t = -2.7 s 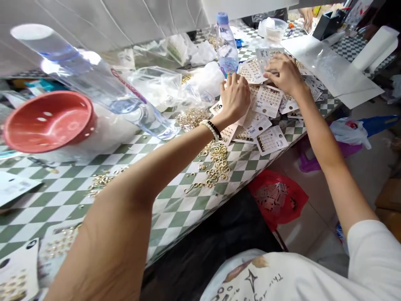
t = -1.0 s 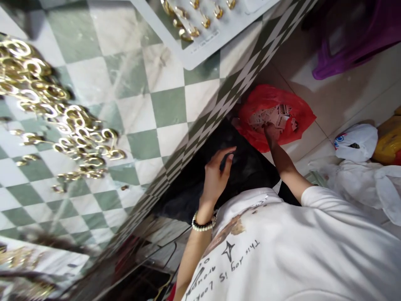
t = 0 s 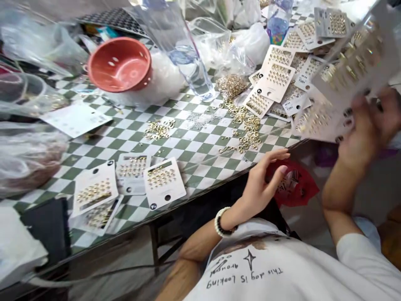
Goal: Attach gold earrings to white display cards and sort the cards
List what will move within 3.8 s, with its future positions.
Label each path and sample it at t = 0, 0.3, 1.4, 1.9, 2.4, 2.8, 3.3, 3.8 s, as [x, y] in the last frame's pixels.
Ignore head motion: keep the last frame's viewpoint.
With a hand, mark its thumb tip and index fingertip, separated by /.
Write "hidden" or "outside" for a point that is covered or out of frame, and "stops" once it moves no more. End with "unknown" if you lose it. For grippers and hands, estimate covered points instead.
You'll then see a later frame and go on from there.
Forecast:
bunch of white earring cards: [345, 75] [272, 4] hidden hidden hidden hidden hidden hidden
bunch of white earring cards: hidden hidden hidden hidden [299, 175] [308, 179] [345, 150] [297, 41]
left hand: [286, 169]/[290, 154] [256, 174]/[265, 166] unknown
right hand: [342, 99]/[358, 88] [283, 39]/[303, 6] unknown

